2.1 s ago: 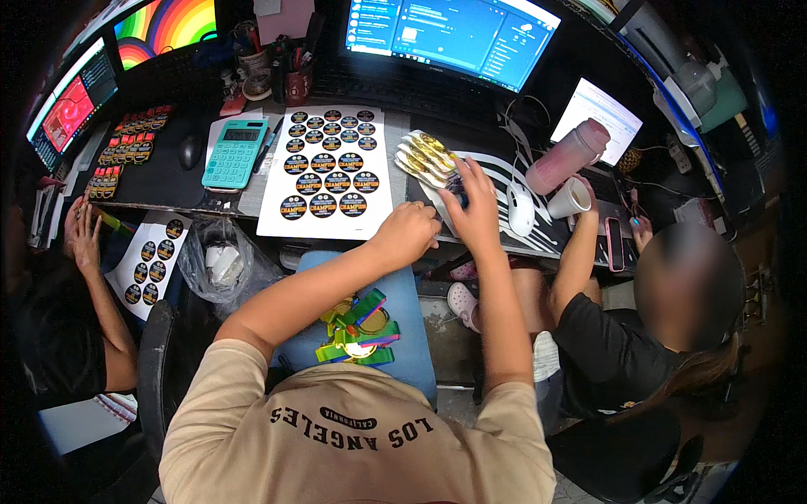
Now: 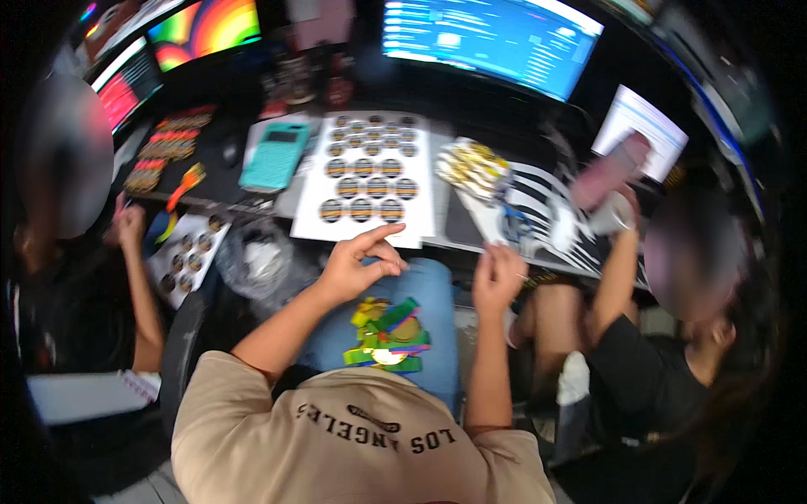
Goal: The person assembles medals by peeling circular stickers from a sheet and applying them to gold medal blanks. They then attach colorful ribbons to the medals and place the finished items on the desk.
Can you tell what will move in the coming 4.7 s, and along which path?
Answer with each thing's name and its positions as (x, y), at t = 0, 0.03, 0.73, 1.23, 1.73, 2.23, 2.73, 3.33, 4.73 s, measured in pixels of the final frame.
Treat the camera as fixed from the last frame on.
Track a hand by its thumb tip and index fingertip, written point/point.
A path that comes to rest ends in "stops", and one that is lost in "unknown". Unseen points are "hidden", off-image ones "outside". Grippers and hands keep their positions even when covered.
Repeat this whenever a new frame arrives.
packaged medal with white card: hidden hidden hidden hidden hidden (494, 155) (435, 208) (381, 322) (331, 331)
white packaging scraps: (376, 258) (354, 257) (288, 249) (260, 246) hidden hidden hidden hidden hidden
left hand: (395, 266)/(396, 239) (375, 264)/(373, 228) (277, 281)/(271, 278) (262, 247)/(254, 241) (347, 225)/(339, 208) (396, 263)/(395, 244) (376, 226)/(394, 189) (393, 314)/(419, 289) (298, 298)/(337, 284)
right hand: (486, 256)/(488, 247) (487, 257)/(489, 247) (488, 255)/(490, 244) (511, 172)/(513, 157) (497, 173)/(502, 161) (496, 173)/(509, 164) (462, 216)/(451, 211) (405, 293)/(395, 274) (384, 333)/(391, 338)

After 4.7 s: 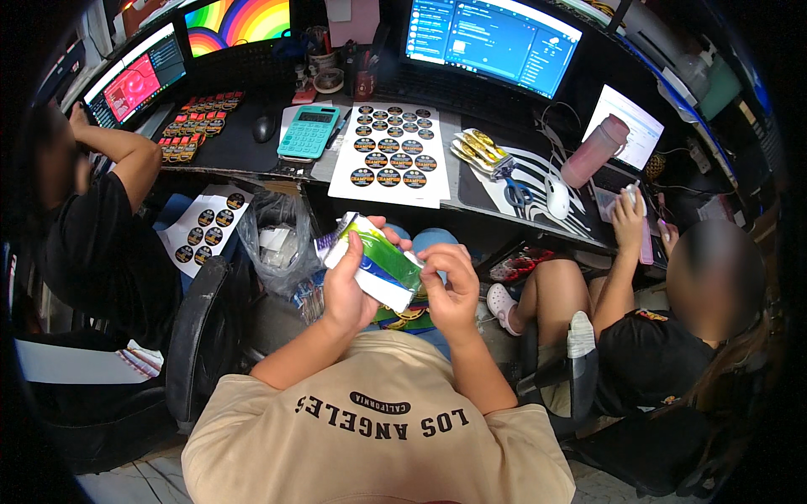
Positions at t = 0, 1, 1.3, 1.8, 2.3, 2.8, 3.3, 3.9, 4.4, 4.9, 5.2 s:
packaged medal with white card: (375, 263) (383, 267) (407, 292) (424, 263) (325, 247) (277, 239) (276, 238) (276, 237) (278, 235) hidden hidden
packaged medal with white card: hidden hidden hidden hidden hidden hidden hidden hidden hidden (484, 142) (506, 119)
left hand: (349, 230)/(382, 221) (330, 246)/(374, 220) (311, 241)/(336, 219) (333, 255)/(347, 227) (269, 227)/(253, 231) (284, 247)/(272, 250) (285, 246)/(275, 248) (289, 246)/(278, 247) (297, 233)/(285, 228) (327, 198)/(304, 181) (390, 204)/(379, 179)
right hand: (421, 266)/(428, 270) (422, 284)/(419, 282) (441, 300)/(438, 303) (459, 283)/(465, 281) (664, 253)/(666, 234) (662, 240)/(666, 237) (652, 228)/(659, 223) (633, 209)/(643, 201) (597, 186)/(612, 174) (495, 149)/(499, 137) (523, 127)/(523, 114)

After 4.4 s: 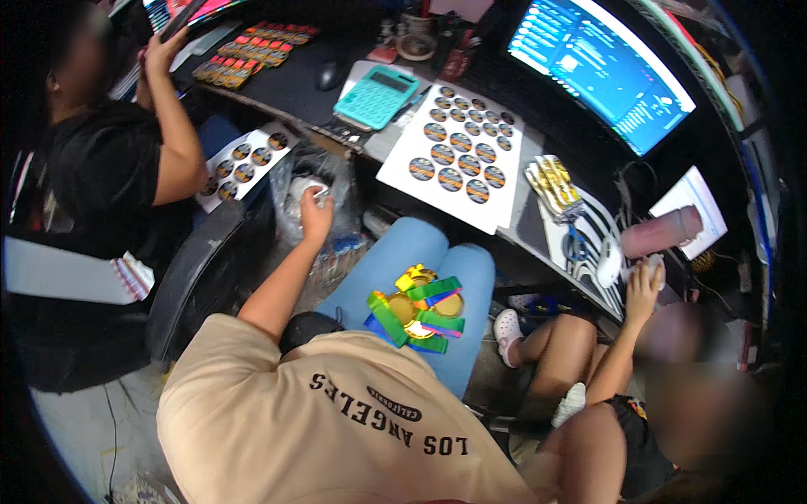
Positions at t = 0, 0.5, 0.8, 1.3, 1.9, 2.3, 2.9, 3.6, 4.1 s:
packaged medal with white card: hidden (558, 176) (591, 165) (478, 220) (457, 269) (455, 288) (437, 280) (430, 305) (437, 320)
left hand: (330, 198)/(319, 188) (374, 183)/(353, 157) (442, 218)/(439, 184) (474, 226)/(479, 195) (465, 254)/(476, 255) (453, 268)/(471, 271) (434, 285)/(449, 254) (426, 301)/(420, 280) (360, 239)/(358, 230)
right hand: (649, 270)/(667, 263) (566, 188)/(575, 177) (604, 181)/(610, 167) (504, 231)/(519, 218) (484, 242)/(488, 237) (558, 275)/(546, 272) (471, 285)/(467, 280) (451, 316)/(447, 309) (471, 323)/(468, 325)

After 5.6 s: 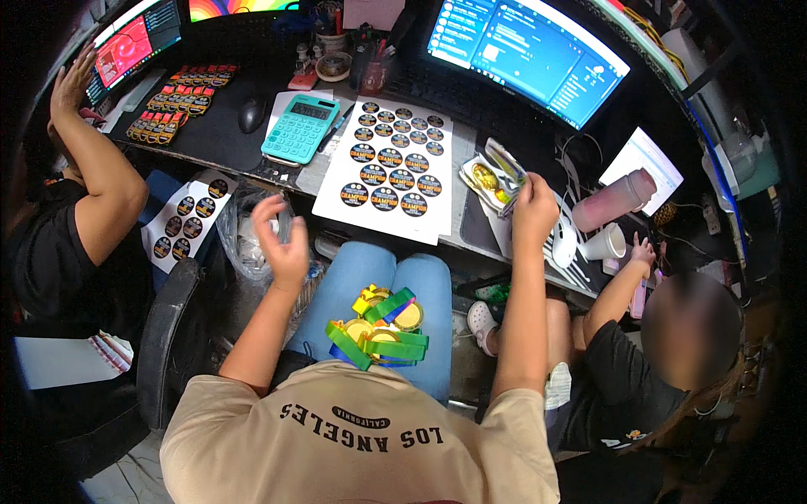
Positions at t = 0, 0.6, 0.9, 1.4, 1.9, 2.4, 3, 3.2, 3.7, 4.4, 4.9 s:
packaged medal with white card: (492, 183) (407, 276) (397, 310) (386, 341) (394, 307) (380, 331) (398, 333) (433, 287) (248, 243) hidden hidden
packaged medal with white card: hidden (490, 185) (490, 185) (490, 185) (490, 185) (490, 185) (490, 185) (490, 185) (490, 185) (509, 162) (401, 244)
left hand: (296, 221)/(282, 208) (418, 288)/(429, 260) (415, 316)/(426, 295) (381, 356)/(423, 340) (393, 327)/(412, 295) (382, 347)/(397, 315) (319, 298)/(326, 278) (337, 290)/(339, 250) (249, 242)/(239, 238) (289, 221)/(264, 201) (409, 249)/(408, 224)
right hand: (530, 179)/(533, 175) (444, 263)/(451, 237) (420, 278)/(419, 266) (470, 311)/(464, 296) (439, 298)/(447, 282) (413, 321)/(424, 306) (429, 326)/(432, 323) (466, 304)/(475, 305) (450, 286)/(458, 280) (521, 169)/(521, 170) (436, 237)/(446, 225)

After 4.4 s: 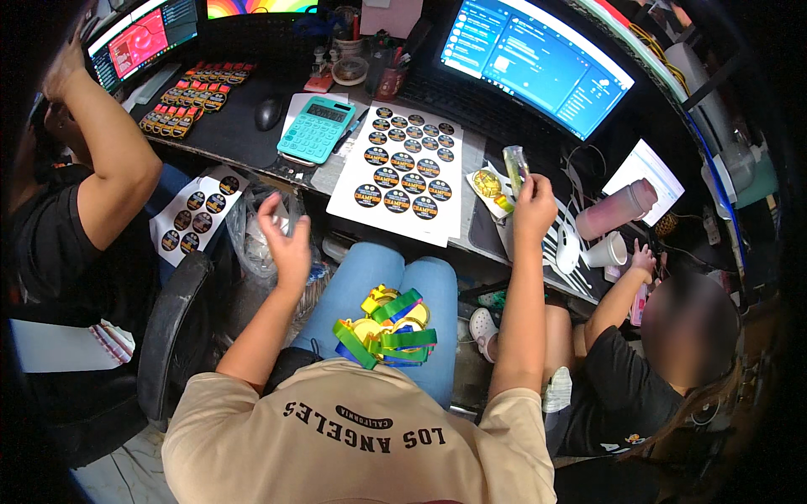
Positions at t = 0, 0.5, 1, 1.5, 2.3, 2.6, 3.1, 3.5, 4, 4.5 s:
packaged medal with white card: (517, 170) (414, 244) (407, 302) (400, 306) (398, 302) (397, 297) (399, 338) (456, 322) (474, 316) (349, 271)
left hand: (302, 219)/(278, 198) (421, 249)/(420, 226) (416, 302)/(430, 286) (407, 308)/(423, 293) (395, 309)/(411, 291) (397, 310)/(407, 289) (354, 344)/(365, 324) (358, 354)/(378, 326) (373, 360)/(403, 324) (347, 274)/(342, 258)
right hand: (528, 177)/(528, 178) (447, 238)/(458, 227) (435, 265)/(434, 256) (436, 283)/(431, 279) (450, 305)/(462, 287) (438, 294)/(447, 276) (433, 330)/(449, 319) (485, 322)/(498, 314) (506, 319)/(521, 317) (402, 314)/(415, 304)

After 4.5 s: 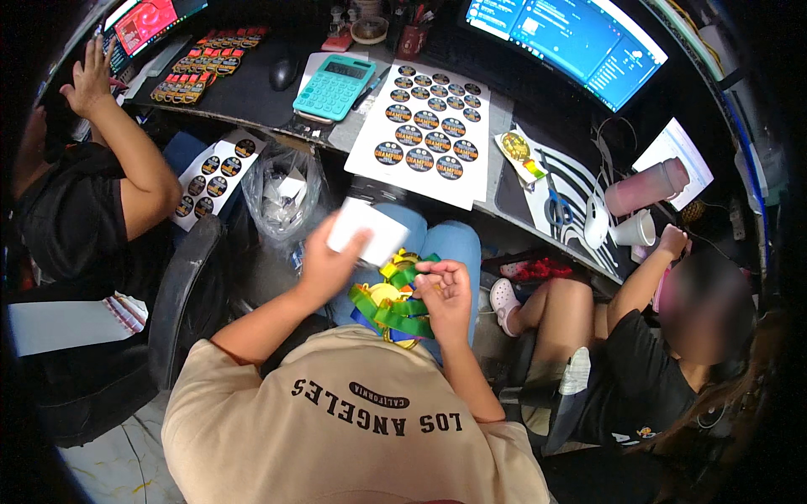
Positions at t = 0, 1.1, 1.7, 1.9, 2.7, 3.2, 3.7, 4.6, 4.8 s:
packaged medal with white card: (521, 154) (429, 183) (429, 248) (430, 250) (424, 255) (435, 292) (420, 312) (361, 244) (272, 203)
left hand: (365, 235)/(360, 219) (432, 203)/(426, 161) (432, 255)/(443, 224) (432, 262)/(446, 231) (420, 273)/(439, 238) (359, 305)/(391, 266) (337, 246)/(345, 199) (356, 260)/(335, 232) (272, 209)/(256, 205)
right hand: (422, 279)/(436, 269) (450, 214)/(454, 201) (451, 221)/(449, 213) (457, 225)/(463, 224) (467, 252)/(475, 227) (480, 283)/(487, 271) (453, 301)/(451, 290) (411, 265)/(416, 253) (459, 264)/(469, 251)

